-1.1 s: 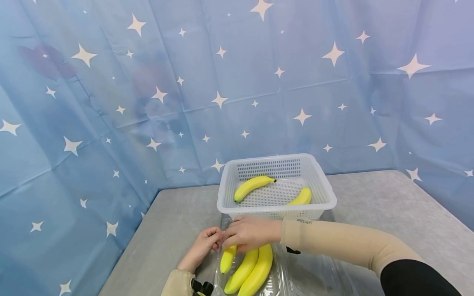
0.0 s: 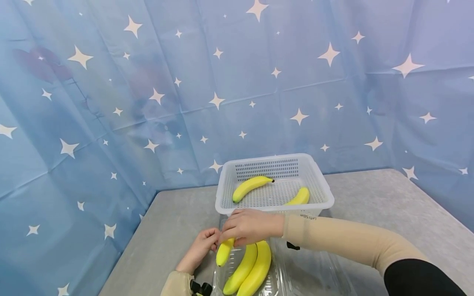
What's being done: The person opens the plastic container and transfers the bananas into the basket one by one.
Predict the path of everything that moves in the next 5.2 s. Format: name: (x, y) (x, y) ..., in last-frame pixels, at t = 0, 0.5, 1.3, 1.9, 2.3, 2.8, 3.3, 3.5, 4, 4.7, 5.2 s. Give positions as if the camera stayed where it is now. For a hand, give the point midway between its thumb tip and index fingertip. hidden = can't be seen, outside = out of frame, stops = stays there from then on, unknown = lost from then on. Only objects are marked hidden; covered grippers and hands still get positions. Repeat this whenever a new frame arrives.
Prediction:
small yellow banana: (228, 243) (228, 240) (228, 227) (230, 210) (234, 199) (239, 190) (242, 183) (243, 180) (248, 175) (253, 172) (256, 169)
right hand: (232, 244) (232, 241) (231, 228) (233, 212) (237, 202) (243, 193) (247, 187) (248, 184) (253, 178) (257, 174) (261, 172)

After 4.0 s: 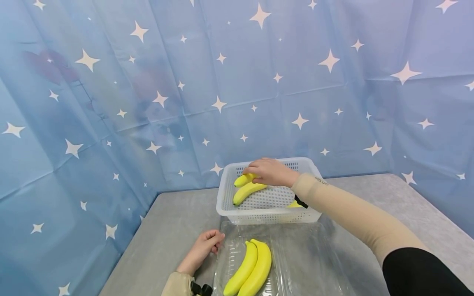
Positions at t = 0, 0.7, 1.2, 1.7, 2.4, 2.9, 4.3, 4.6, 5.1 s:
small yellow banana: (249, 177) (254, 174) (257, 172) (262, 170) (267, 174) (270, 180) (276, 191) stops
right hand: (254, 180) (258, 176) (262, 175) (267, 172) (272, 177) (276, 183) (284, 192) (286, 188) (288, 189)

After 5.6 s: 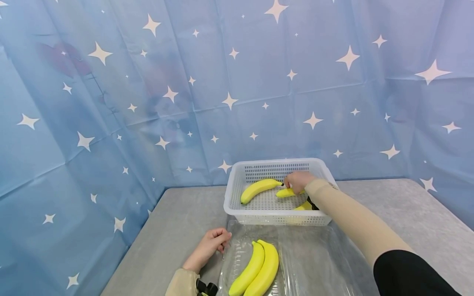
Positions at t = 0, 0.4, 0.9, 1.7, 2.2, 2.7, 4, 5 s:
right hand: (298, 190) (298, 187) (299, 188) (296, 190) (290, 189) (279, 184) (267, 281) (268, 286)

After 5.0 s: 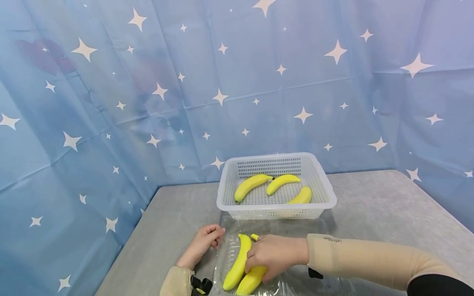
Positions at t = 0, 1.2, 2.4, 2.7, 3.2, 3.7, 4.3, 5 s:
large yellow banana: (259, 266) (260, 264) (257, 258) (257, 256) (253, 250) (253, 248) (253, 247) (252, 244)
right hand: (261, 279) (261, 277) (258, 268) (257, 266) (253, 259) (253, 257) (252, 255) (252, 253)

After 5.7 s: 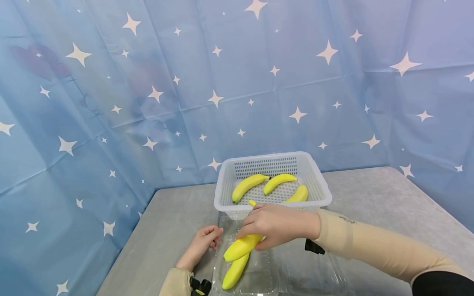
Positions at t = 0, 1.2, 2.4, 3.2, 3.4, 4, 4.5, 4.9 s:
large yellow banana: (253, 237) (255, 226) (265, 200) (271, 188) (274, 183) (279, 180) stops
right hand: (253, 244) (256, 233) (266, 207) (273, 193) (276, 189) (281, 185) stops

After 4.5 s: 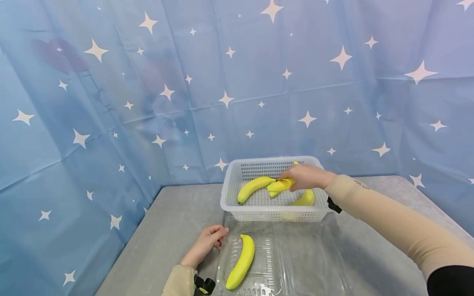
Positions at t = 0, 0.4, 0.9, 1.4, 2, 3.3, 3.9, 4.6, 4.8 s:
large yellow banana: (289, 183) (289, 181) (286, 179) (286, 177) (288, 182) (292, 192) (298, 189) stops
right hand: (291, 187) (289, 186) (287, 183) (287, 181) (289, 186) (295, 195) (290, 184) (279, 196) (270, 212)

